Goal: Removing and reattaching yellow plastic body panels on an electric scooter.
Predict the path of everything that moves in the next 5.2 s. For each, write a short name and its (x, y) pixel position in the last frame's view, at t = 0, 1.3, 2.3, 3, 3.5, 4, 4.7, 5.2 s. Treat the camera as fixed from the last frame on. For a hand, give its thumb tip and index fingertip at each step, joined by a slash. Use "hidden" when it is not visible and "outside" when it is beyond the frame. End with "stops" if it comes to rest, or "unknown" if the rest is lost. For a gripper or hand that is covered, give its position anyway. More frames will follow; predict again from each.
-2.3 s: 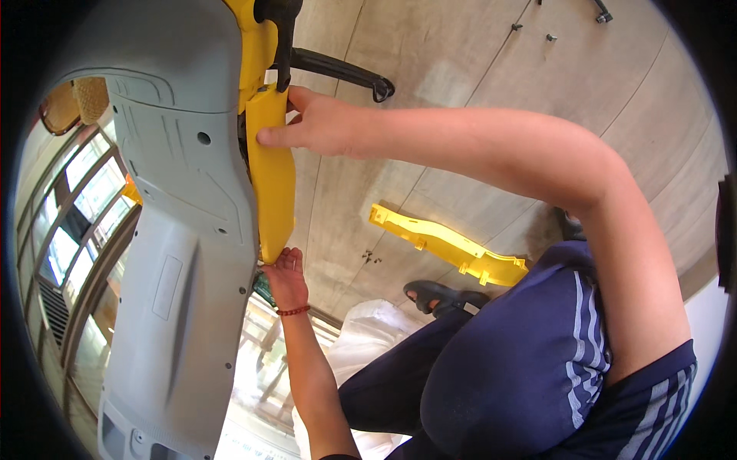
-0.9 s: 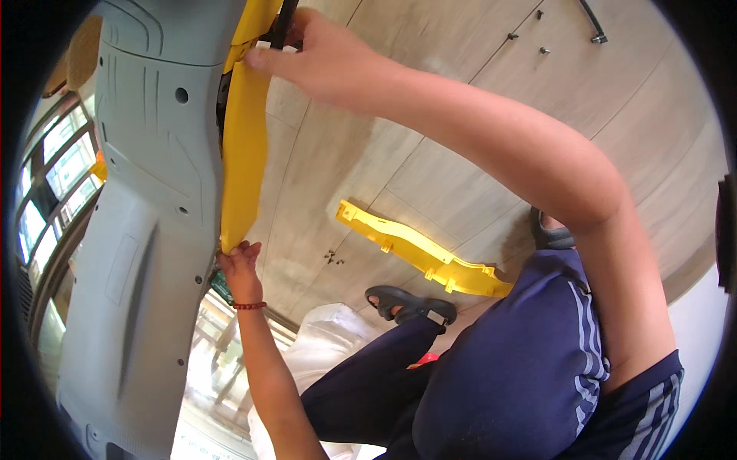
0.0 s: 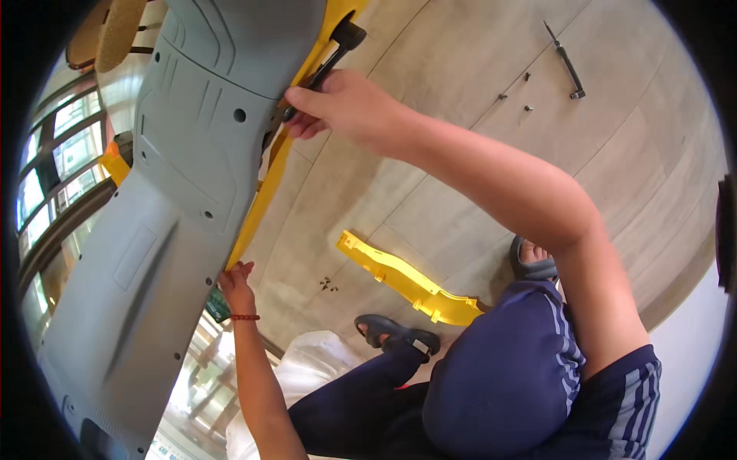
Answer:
long yellow plastic side panel: (264, 195) (273, 176) (268, 176) (275, 181) (268, 177) stops
black pedal crank: (322, 71) hidden hidden hidden hidden hidden hidden (359, 8)
left hand: (234, 266)/(230, 260) (240, 257)/(237, 252) (240, 262)/(238, 257) (242, 256)/(235, 249) (238, 257)/(234, 250) (237, 255)/(237, 250) (236, 255)/(236, 249) (244, 252)/(243, 248)
right hand: (287, 90)/(284, 112) (277, 137)/(287, 116) (270, 138)/(285, 115) (280, 118)/(286, 110) (258, 147)/(282, 119) (259, 145)/(284, 128) (264, 141)/(284, 124) (262, 146)/(290, 126)

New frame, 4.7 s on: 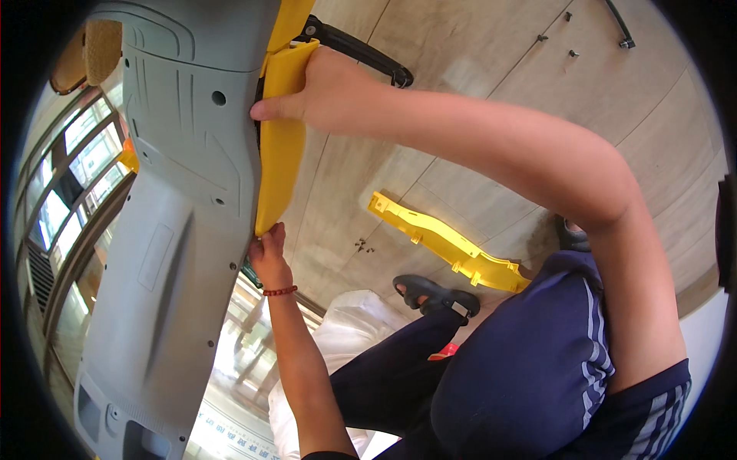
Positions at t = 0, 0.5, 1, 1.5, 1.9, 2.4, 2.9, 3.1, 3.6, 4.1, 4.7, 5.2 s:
long yellow plastic side panel: (282, 140) (281, 145) (286, 146) (286, 149) (291, 163) (287, 172) (330, 202) (314, 259) (299, 289) (351, 197) (345, 157) (306, 150)
left hand: (262, 231)/(262, 223) (269, 228)/(269, 222) (240, 238)/(253, 234) (261, 240)/(271, 234) (268, 215)/(278, 183) (268, 224)/(280, 185) (310, 243)/(303, 224) (317, 273)/(298, 254) (333, 274)/(291, 256) (397, 209)/(353, 205) (268, 224)/(276, 209) (255, 227)/(252, 214)
right hand: (258, 119)/(282, 93) (257, 125)/(289, 94) (256, 120)/(285, 93) (255, 100)/(271, 80) (279, 79)/(291, 83) (292, 63)/(306, 71) (388, 116)/(410, 122) (361, 195)/(376, 177) (357, 388)/(266, 314) (438, 135)/(402, 112) (396, 47)/(357, 40) (315, 76)/(314, 52)

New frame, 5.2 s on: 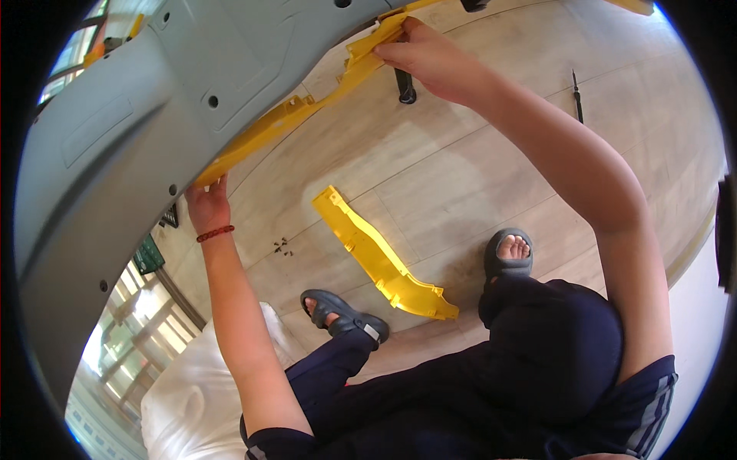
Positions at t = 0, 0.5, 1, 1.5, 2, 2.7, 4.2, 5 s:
long yellow plastic side panel: (302, 110) (284, 96) (284, 86) (282, 83) (288, 77) (285, 108) (337, 161) (426, 229)
left hand: (190, 175)/(191, 163) (191, 162)/(194, 149) (190, 141)/(201, 131) (194, 133)/(205, 128) (192, 131)/(202, 124) (185, 161)/(190, 155) (209, 205)/(213, 188) (311, 305)/(339, 264)
right hand: (378, 49)/(376, 35) (355, 48)/(364, 36) (360, 41)/(371, 26) (357, 39)/(374, 26) (364, 35)/(378, 21) (375, 41)/(380, 44) (427, 86)/(423, 107) (433, 60)/(423, 95)

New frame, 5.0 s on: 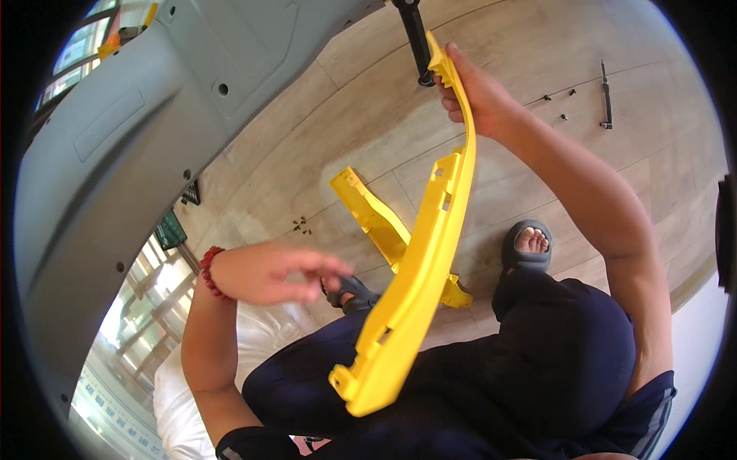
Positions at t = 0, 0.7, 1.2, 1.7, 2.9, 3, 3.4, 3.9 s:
long yellow plastic side panel: (440, 219) (400, 199) (349, 184) (343, 185) (393, 207) (390, 215) (368, 276) (419, 351)
left hand: (317, 291)/(347, 252) (382, 226)/(380, 182) (324, 211)/(323, 169) (319, 214)/(329, 174) (351, 244)/(366, 200) (351, 251)/(368, 208) (326, 319)/(342, 275) (376, 388)/(401, 346)
right hand: (450, 43)/(441, 79) (446, 50)/(421, 66) (431, 73)/(412, 86) (431, 93)/(413, 112) (493, 259)/(502, 258) (491, 253)/(501, 255) (497, 244)/(503, 244) (517, 308)/(507, 302)

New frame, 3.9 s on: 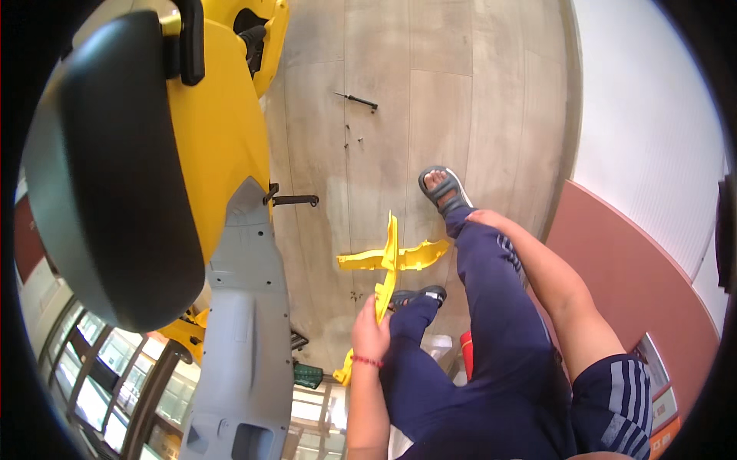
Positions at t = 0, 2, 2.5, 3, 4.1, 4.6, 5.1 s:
long yellow plastic side panel: (385, 292) hidden hidden hidden (121, 16) (88, 84) (114, 37)
right hand: (466, 218)/(465, 219) outside unknown

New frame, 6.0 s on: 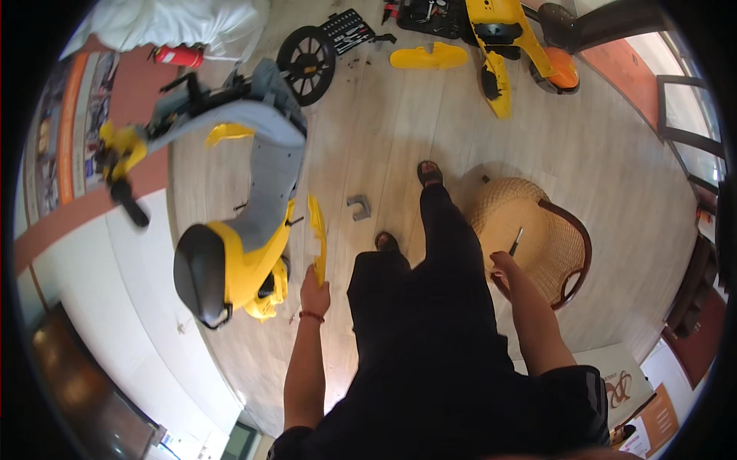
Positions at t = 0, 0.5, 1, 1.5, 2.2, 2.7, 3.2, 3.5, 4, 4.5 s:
long yellow plastic side panel: (320, 253) (361, 212) (369, 218) (385, 200) (366, 208) (354, 207) (353, 235) (355, 235) (357, 230) (370, 221)
black-handled screwdriver: (515, 245) (531, 254) (525, 220) (450, 122) (440, 122) (433, 120) (433, 120) (433, 120) (433, 120) hidden
left hand: (331, 276)/(318, 257) (360, 233)/(354, 215) (369, 233)/(363, 216) (387, 217)/(379, 204) (373, 226)/(361, 214) (362, 225)/(349, 212) (363, 247)/(348, 239) (364, 248)/(349, 241) (366, 244)/(352, 236) (380, 238)/(365, 230)
right hand: (498, 259)/(500, 258) (521, 260)/(536, 256) (520, 224)/(526, 222) (454, 125)/(456, 124) (440, 125)/(444, 125) (404, 141)/(406, 147) (392, 154)/(390, 153) (385, 160)/(389, 160) (453, 203)/(461, 194) (387, 204)/(370, 182)

